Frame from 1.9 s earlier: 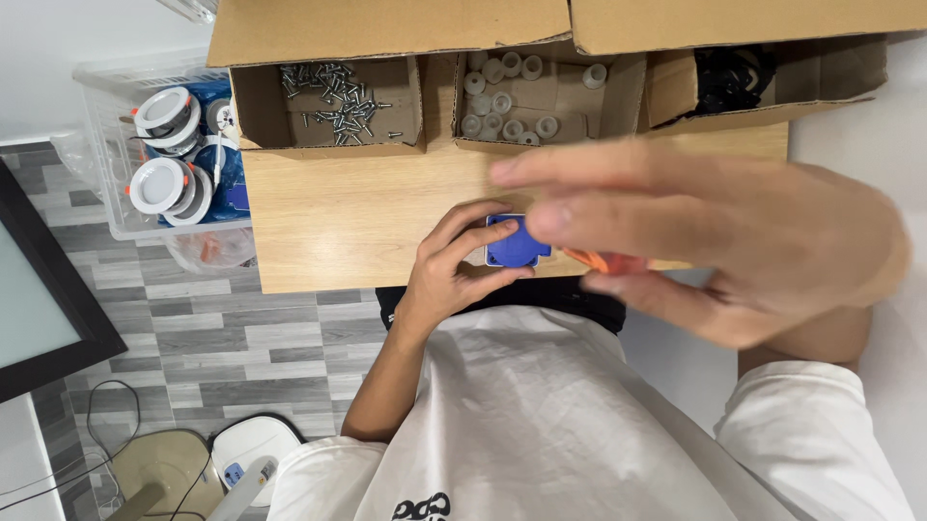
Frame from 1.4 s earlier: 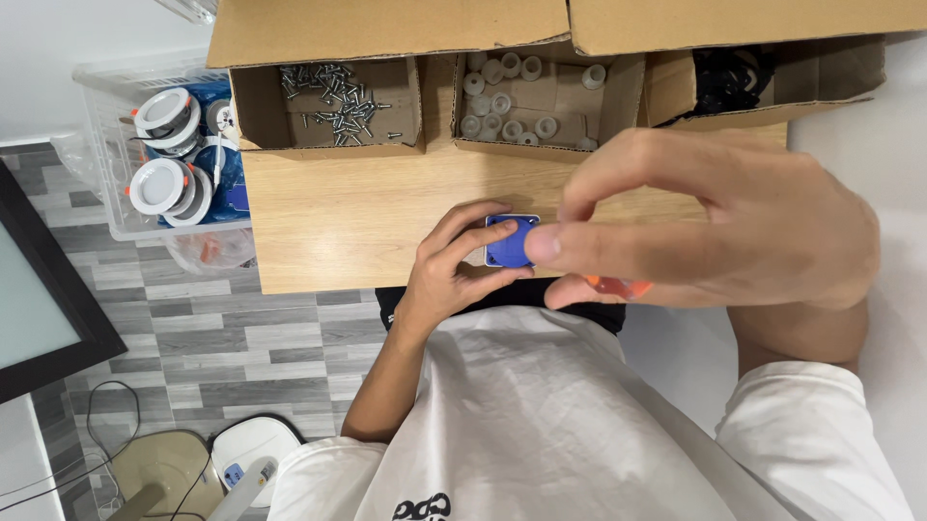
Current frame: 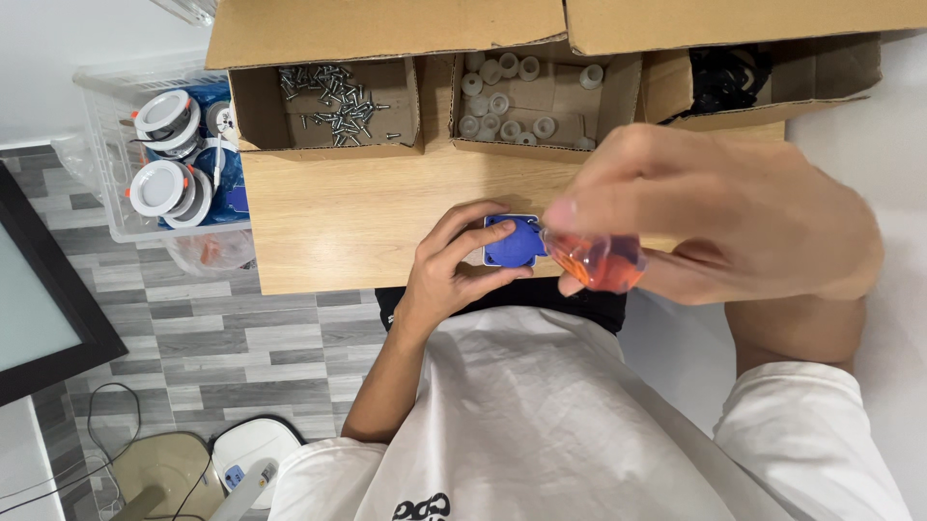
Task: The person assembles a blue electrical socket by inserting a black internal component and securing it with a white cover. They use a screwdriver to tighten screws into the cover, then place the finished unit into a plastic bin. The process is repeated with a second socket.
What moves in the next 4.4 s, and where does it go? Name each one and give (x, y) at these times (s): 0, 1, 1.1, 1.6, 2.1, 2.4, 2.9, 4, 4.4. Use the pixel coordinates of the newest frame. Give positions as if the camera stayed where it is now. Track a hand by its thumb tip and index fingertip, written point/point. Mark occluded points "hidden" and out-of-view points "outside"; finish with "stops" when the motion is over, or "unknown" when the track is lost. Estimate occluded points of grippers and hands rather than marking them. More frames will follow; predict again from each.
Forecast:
orange-handled screwdriver: (582, 256) (668, 184) (609, 144) (439, 98) (474, 93) (600, 129) (616, 192) (634, 213) (650, 210)
small silver screw: hidden hidden hidden hidden (356, 96) (365, 127) (417, 196) (439, 221) (456, 237)
left hand: (531, 275)/(511, 226) (537, 274)/(510, 232) (536, 273)/(511, 232) (536, 273)/(507, 232) (537, 273)/(507, 233) (512, 284)/(484, 223) (432, 208)/(419, 187) (446, 221)/(438, 211) (447, 231)/(448, 236)
right hand: (615, 238)/(556, 223) (683, 196)/(704, 145) (617, 156)/(623, 81) (452, 120)/(447, 73) (492, 116)/(516, 66) (661, 143)/(747, 101) (686, 201)/(749, 174) (706, 223)/(769, 192) (719, 218)/(778, 172)

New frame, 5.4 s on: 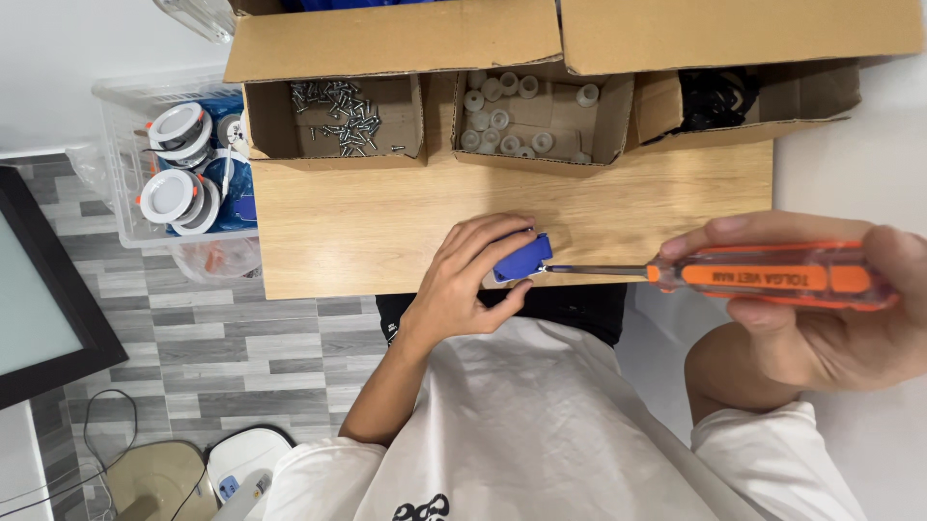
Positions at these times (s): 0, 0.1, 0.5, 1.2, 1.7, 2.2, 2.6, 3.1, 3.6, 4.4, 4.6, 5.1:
orange-handled screwdriver: (710, 272) (697, 272) (661, 280) (660, 291) (645, 277) (638, 280) (645, 286) (631, 270) (630, 271) (623, 274) (627, 265) (622, 288)
left hand: (531, 277)/(533, 237) (527, 278)/(533, 238) (525, 284)/(534, 240) (530, 291)/(528, 229) (533, 295)/(527, 231) (532, 295)/(527, 229) (536, 298)/(527, 231) stops
right hand: (750, 303)/(738, 232) (739, 302)/(707, 233) (732, 283)/(648, 241) (750, 277)/(641, 270) (645, 304)/(697, 295) (609, 310)/(687, 281) (722, 282)/(639, 276) (620, 301)/(687, 248) (596, 300)/(677, 263) (582, 297)/(665, 263) (663, 294)/(692, 249) (605, 330)/(648, 261)

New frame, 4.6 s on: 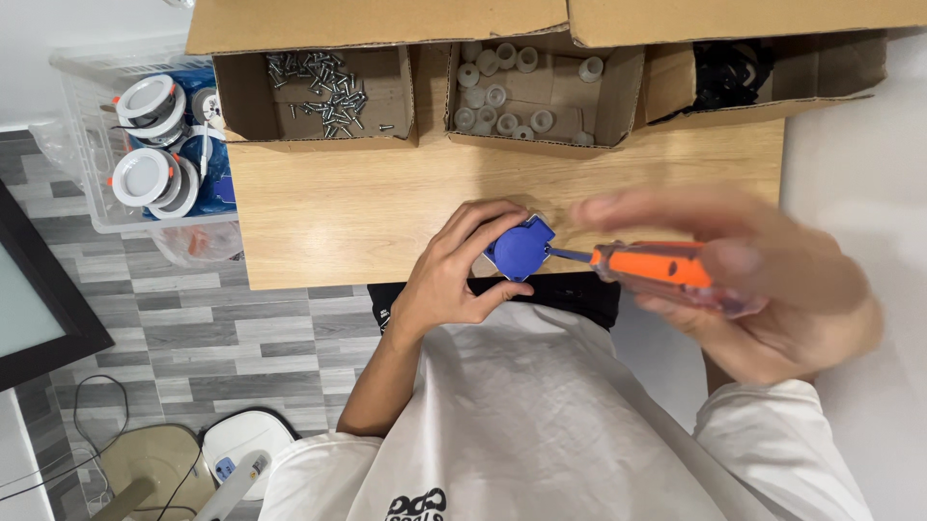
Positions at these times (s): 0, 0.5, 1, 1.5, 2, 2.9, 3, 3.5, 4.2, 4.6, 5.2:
orange-handled screwdriver: (637, 266) (627, 284) (624, 296) (620, 296) (615, 282) (623, 296) (620, 295) (623, 281) (629, 274) (615, 295) (615, 296)
right hand: (671, 293)/(718, 257) (607, 327)/(655, 257) (670, 339)/(614, 284) (662, 313)/(587, 287) (659, 292)/(565, 247) (658, 322)/(585, 287) (651, 329)/(606, 285) (663, 291)/(589, 274) (680, 293)/(610, 254) (659, 310)/(553, 252) (650, 313)/(589, 279)

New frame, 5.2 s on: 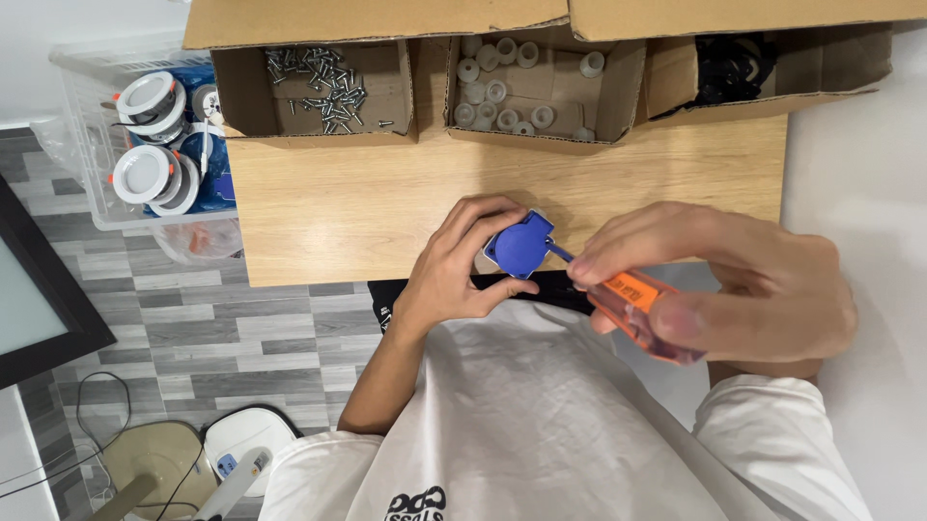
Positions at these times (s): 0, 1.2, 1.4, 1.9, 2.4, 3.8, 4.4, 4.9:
orange-handled screwdriver: (614, 292) (578, 153) (448, 108) (437, 105) (597, 141) (626, 237) (763, 297) (736, 292)
small silver screw: hidden (517, 217) (513, 219) (500, 226) (486, 233) stops
small silver screw: (547, 240) (538, 233) (535, 234) (534, 234) (521, 239) (521, 239) (521, 239) (532, 238)
small silver screw: hidden hidden hidden (298, 99) (391, 121) (440, 253) (543, 312) (540, 280)
left hand: (542, 289)/(523, 213) (549, 285)/(506, 222) (548, 284)/(508, 221) (547, 285)/(509, 220) (497, 287)/(465, 205) (434, 254)/(431, 244) (519, 340)/(505, 291) (511, 274)/(539, 253)
right hand: (649, 310)/(588, 276) (637, 177)/(720, 127) (501, 130)/(547, 103) (470, 124)/(509, 113) (673, 161)/(747, 142) (704, 250)/(751, 207) (923, 321)/(879, 245) (872, 342)/(843, 259)

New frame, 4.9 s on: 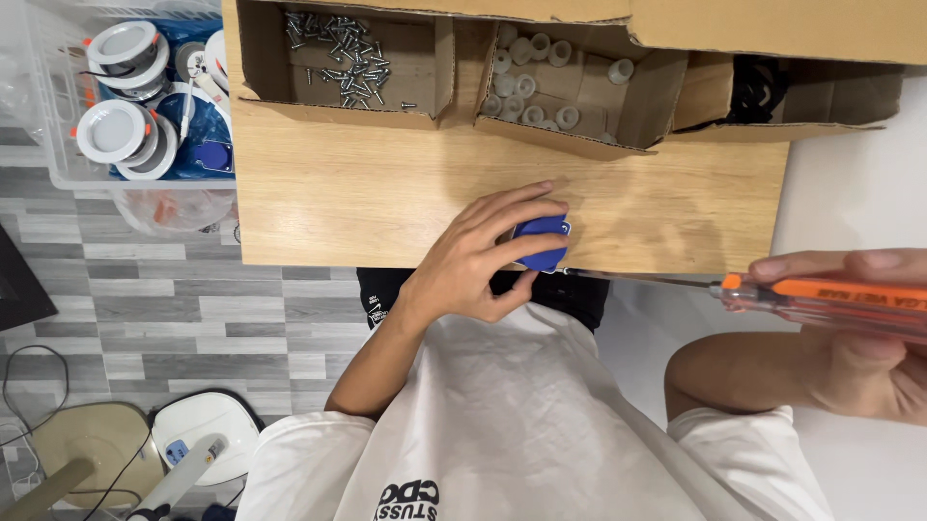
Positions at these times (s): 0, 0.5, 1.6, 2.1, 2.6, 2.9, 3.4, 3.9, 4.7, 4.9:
orange-handled screwdriver: (760, 294) (726, 311) (718, 318) (732, 327) (724, 338) (721, 314) (721, 312) (725, 324) (708, 328) (711, 327)
right hand: (895, 348)/(868, 269) (782, 360)/(763, 298) (707, 369)/(727, 291) (755, 374)/(707, 316) (867, 394)/(698, 330) (725, 380)/(735, 277) (709, 362)/(707, 291) (843, 371)/(701, 323) (819, 353)/(703, 314) (769, 396)/(718, 309)

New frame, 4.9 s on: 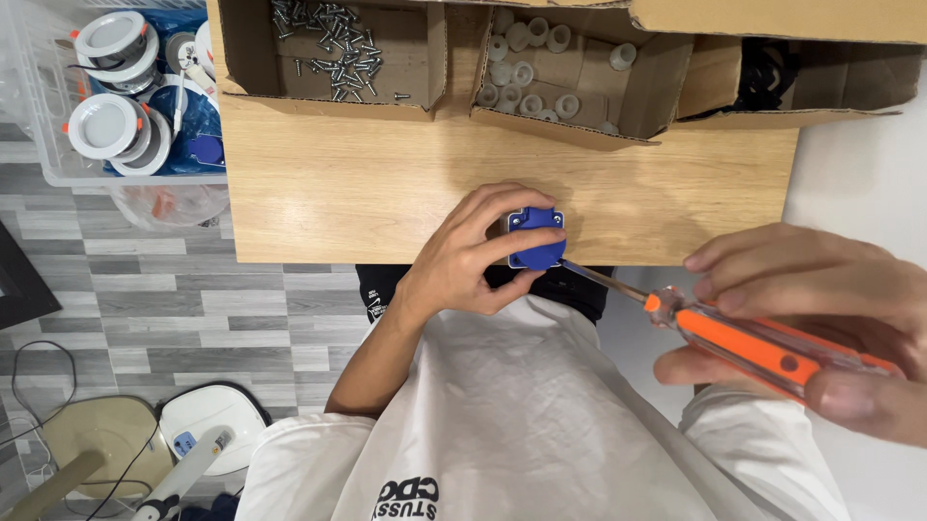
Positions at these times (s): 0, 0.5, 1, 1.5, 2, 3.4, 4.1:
orange-handled screwdriver: (710, 329) (712, 332) (713, 372) (702, 318) (701, 311) (691, 312) (691, 324)
right hand: (769, 400)/(718, 311) (750, 405)/(706, 310) (768, 441)/(673, 377) (792, 349)/(682, 272) (732, 355)/(692, 293) (811, 328)/(652, 260) (786, 362)/(645, 307)

